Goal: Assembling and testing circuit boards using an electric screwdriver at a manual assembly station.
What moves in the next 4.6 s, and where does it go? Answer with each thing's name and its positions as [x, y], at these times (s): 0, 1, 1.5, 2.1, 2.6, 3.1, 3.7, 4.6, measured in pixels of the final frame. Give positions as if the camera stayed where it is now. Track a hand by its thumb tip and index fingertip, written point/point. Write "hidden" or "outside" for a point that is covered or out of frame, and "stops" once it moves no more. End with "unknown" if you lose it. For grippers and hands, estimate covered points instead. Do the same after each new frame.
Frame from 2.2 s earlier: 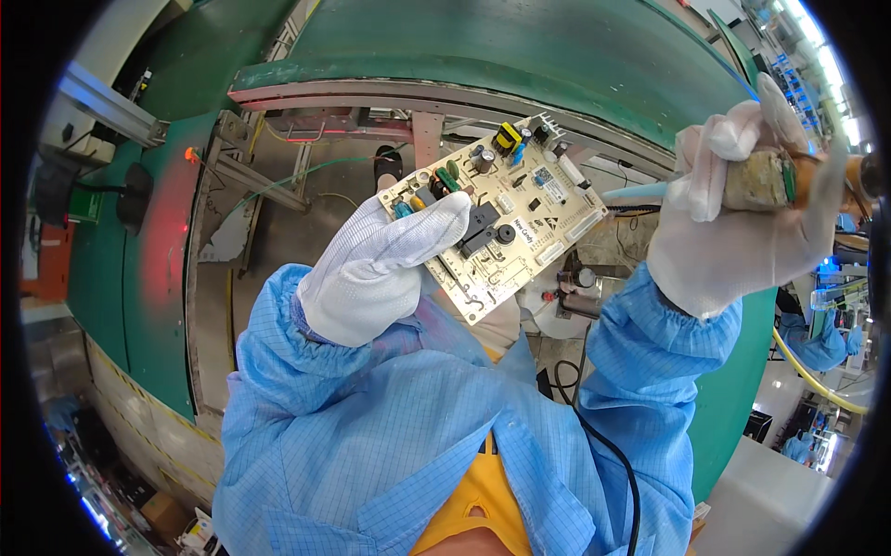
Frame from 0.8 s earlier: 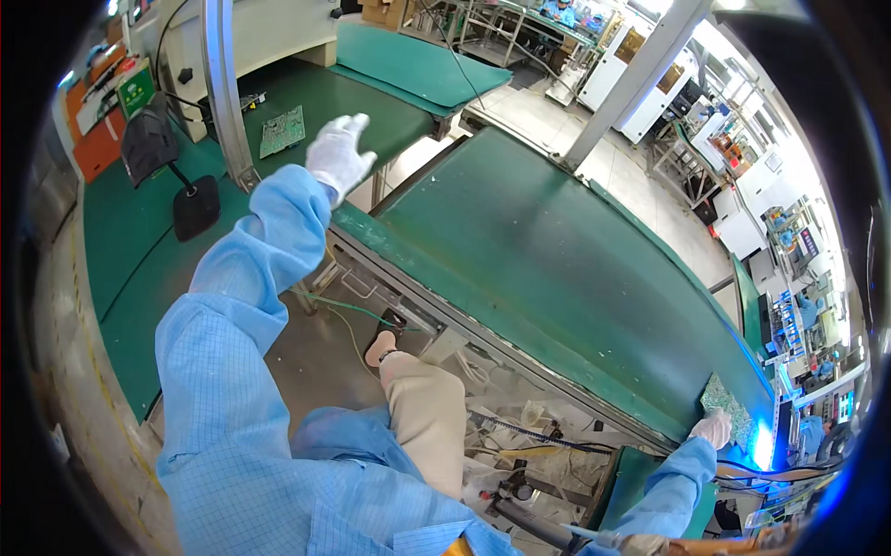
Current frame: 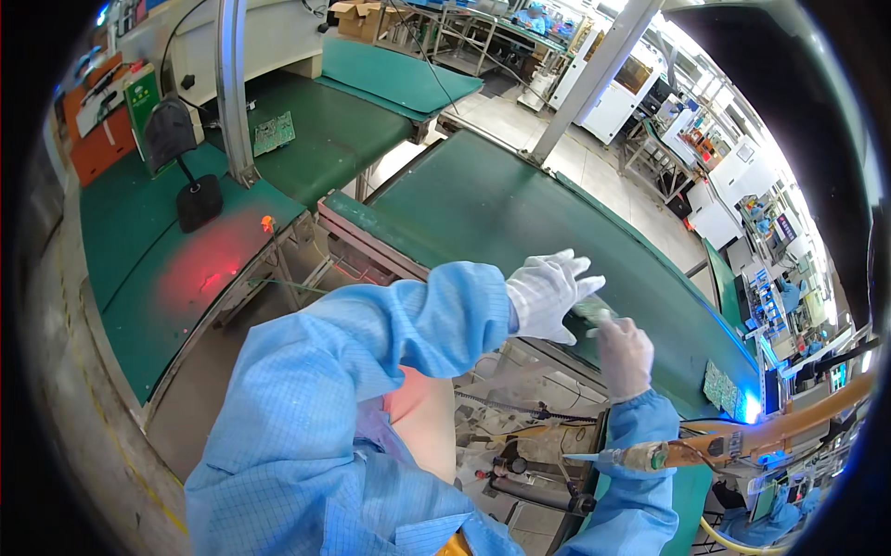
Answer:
cream and green circuit board: [596, 313] [363, 249] [208, 237] [191, 233] [196, 218] [387, 270] [506, 363] [509, 409]
orange glue dispenser with blue nozzle: [647, 456] [649, 459] [643, 413] [646, 409] [643, 412] [635, 403] [624, 388] [617, 381]
left hand: [572, 325]/[595, 276] [348, 260]/[365, 244] [194, 243]/[210, 230] [174, 236]/[187, 220] [175, 228]/[193, 212] [371, 274]/[396, 249] [496, 367]/[512, 347] [502, 420]/[514, 399]
right hand: [607, 332]/[608, 321] [701, 475]/[703, 380] [702, 380]/[691, 336] [702, 376]/[682, 332] [698, 377]/[687, 333] [692, 367]/[665, 319] [682, 351]/[645, 304] [685, 359]/[656, 300]

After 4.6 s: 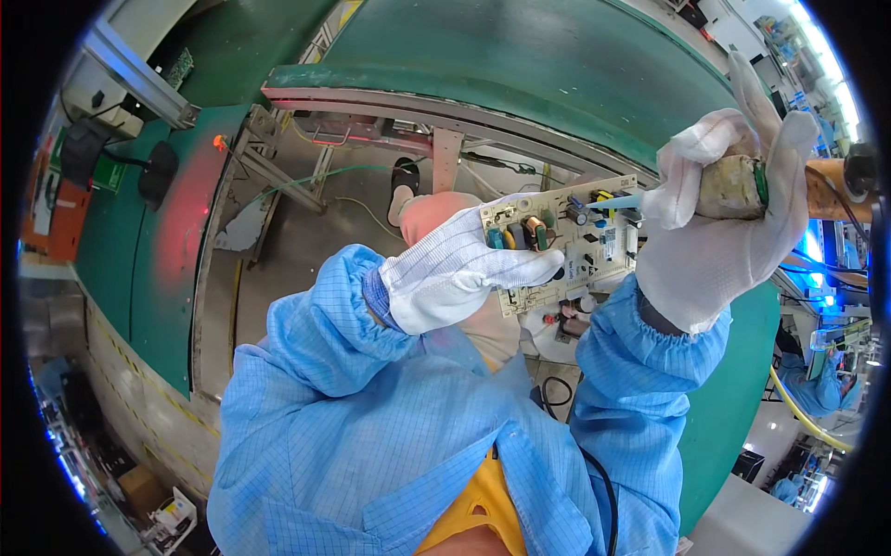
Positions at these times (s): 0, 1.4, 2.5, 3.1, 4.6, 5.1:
cream and green circuit board: [562, 245] [555, 256] [540, 247] [533, 249] [450, 119] [247, 31]
orange glue dispenser with blue nozzle: [734, 188] [731, 186] [740, 194] [738, 196] [774, 309] [774, 309]
left hand: [556, 263]/[566, 228] [548, 261]/[558, 238] [510, 231]/[526, 216] [505, 244]/[523, 218] [430, 117]/[453, 107] [247, 47]/[226, 35]
right hand: [808, 162]/[736, 68] [811, 179]/[749, 95] [778, 162]/[726, 85] [818, 219]/[736, 108] [818, 191]/[746, 134] [745, 187]/[757, 187]

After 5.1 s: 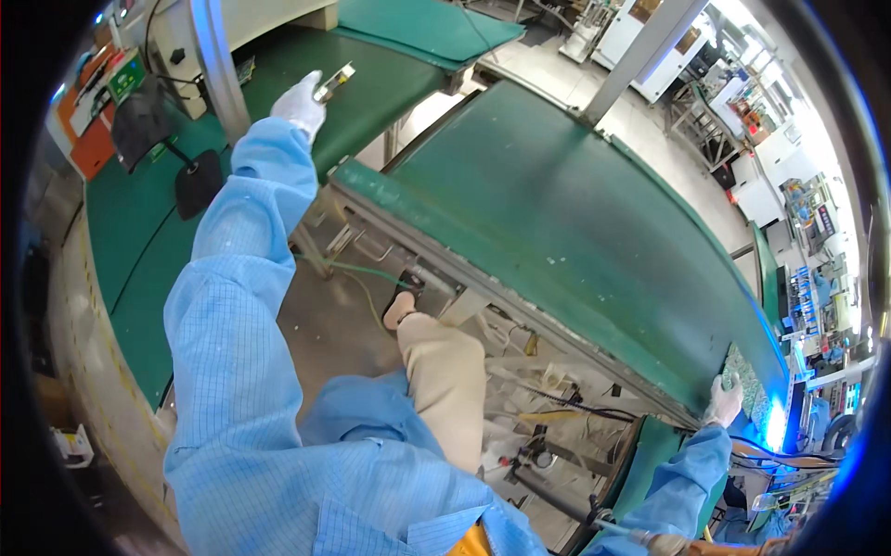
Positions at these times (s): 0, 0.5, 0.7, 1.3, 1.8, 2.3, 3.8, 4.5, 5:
cream and green circuit board: [333, 83] [282, 99] stops
cream and green circuit board: [737, 373] [734, 365] [726, 352] [623, 296] [455, 218] [250, 218] [276, 237] [520, 377] [534, 405]
orange glue dispenser with blue nozzle: [668, 545] [668, 545] [668, 545] [668, 545] [668, 545] [653, 535] [664, 527] [659, 513] [660, 482]
left hand: [327, 102]/[313, 76] [387, 128]/[386, 83] [486, 175]/[505, 130] [587, 293]/[589, 282] [431, 230]/[454, 205] [232, 234]/[255, 203] [256, 252]/[279, 211] [504, 395]/[528, 367] [524, 426]/[546, 396]
right hand: [720, 375]/[733, 374] [727, 389]/[734, 377] [722, 364]/[732, 355] [629, 300]/[662, 270] [755, 524]/[762, 429] [739, 504]/[764, 426] [750, 467]/[754, 382] [747, 437]/[739, 347] [747, 429]/[741, 333]

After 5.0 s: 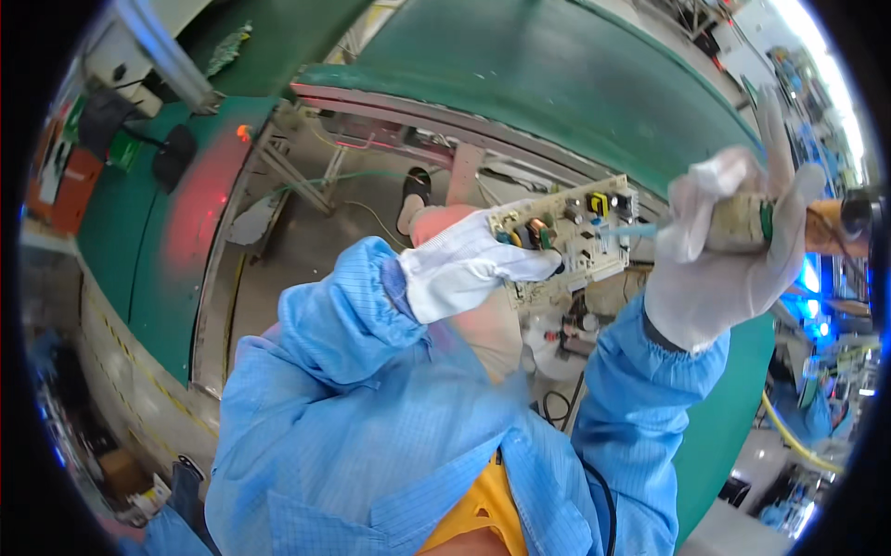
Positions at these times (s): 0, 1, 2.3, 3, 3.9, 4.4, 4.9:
cream and green circuit board: [561, 240] [571, 277] [555, 292] [547, 286] [529, 266] [525, 265] [479, 170]
orange glue dispenser with blue nozzle: [741, 224] [740, 237] [744, 235] [743, 238] [741, 249] [751, 253] [772, 314]
left hand: [556, 263]/[572, 232] [560, 301]/[572, 266] [548, 296]/[568, 271] [516, 292]/[540, 260] [478, 236]/[506, 223] [483, 251]/[507, 230] [457, 203]/[476, 175]
right hand: [804, 194]/[754, 101] [800, 249]/[742, 138] [809, 214]/[732, 133] [803, 228]/[751, 155] [806, 241]/[747, 161] [814, 251]/[764, 171] [793, 210]/[755, 188]

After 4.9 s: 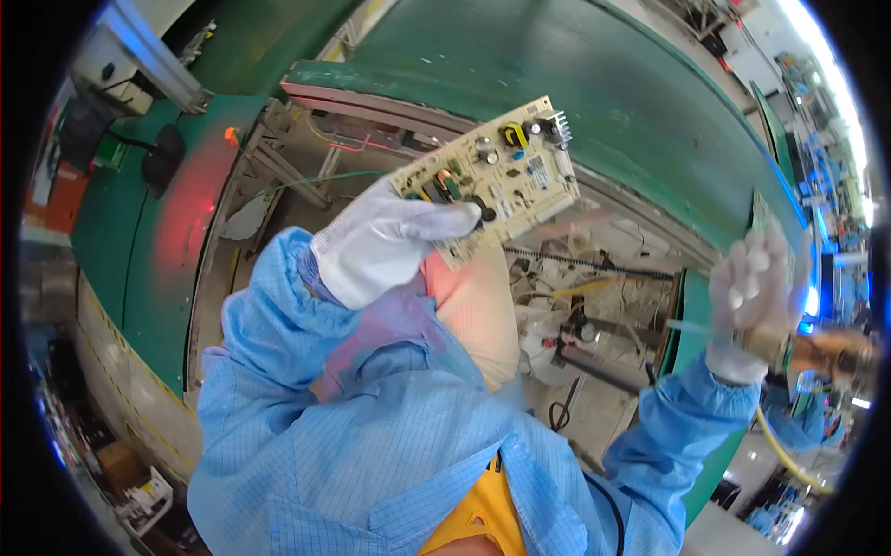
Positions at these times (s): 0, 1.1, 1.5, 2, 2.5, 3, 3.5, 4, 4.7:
cream and green circuit board: [487, 181] [221, 44] stops
cream and green circuit board: [764, 222] [761, 223] [705, 162] [651, 125] [340, 119] [171, 176] [162, 169] [208, 155] [566, 226]
orange glue dispenser with blue nozzle: [773, 347] [773, 347] [773, 347] [773, 347] [751, 433] [752, 380] [754, 372] [755, 357] [764, 335]
left hand: [461, 217]/[484, 186] [372, 11]/outside [643, 160]/[659, 100] [632, 136]/[629, 123] [310, 139]/[336, 111] [153, 198]/[167, 176] [139, 189]/[146, 169] [180, 172]/[203, 144] [553, 227]/[581, 216]
right hand: [807, 250]/[773, 224] [759, 253]/[769, 237] [708, 192]/[718, 189] [770, 178]/[733, 149] [820, 417]/[828, 310] [829, 298]/[795, 231] [826, 304]/[819, 229] [825, 293]/[804, 211] [816, 263]/[789, 175]

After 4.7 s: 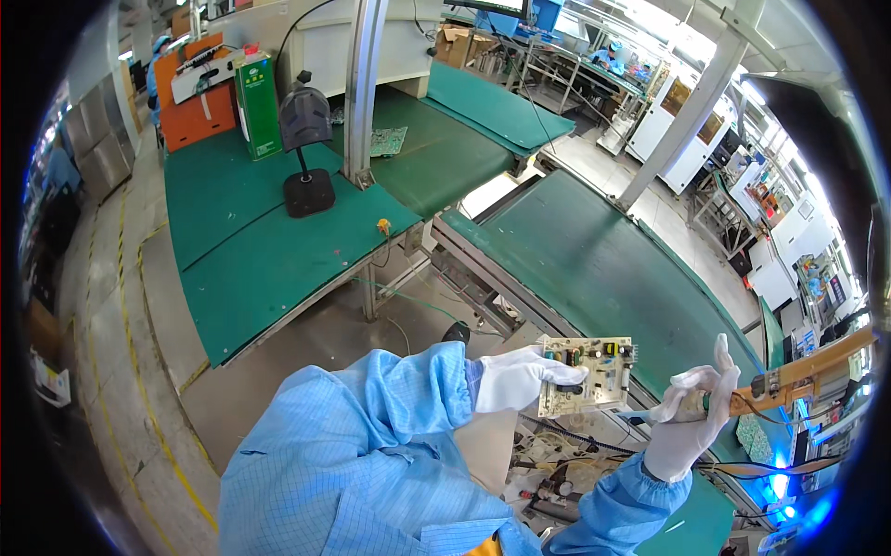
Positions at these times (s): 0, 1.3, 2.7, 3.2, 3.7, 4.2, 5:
cream and green circuit board: [585, 375] [589, 428] [582, 424] [580, 417] [582, 418] [573, 412] [573, 405]
orange glue dispenser with blue nozzle: [692, 407] [686, 390] [694, 395] [698, 399] [696, 400] [698, 403] [701, 408]
left hand: [581, 368]/[595, 371] [582, 437]/[591, 432] [576, 418]/[583, 414] [575, 413]/[581, 410] [582, 402]/[587, 407] [566, 392]/[573, 398] [564, 383]/[576, 393]
right hand: [730, 376]/[721, 339] [737, 383]/[710, 328] [720, 378]/[724, 345] [732, 380]/[715, 346] [742, 376]/[709, 352] stops

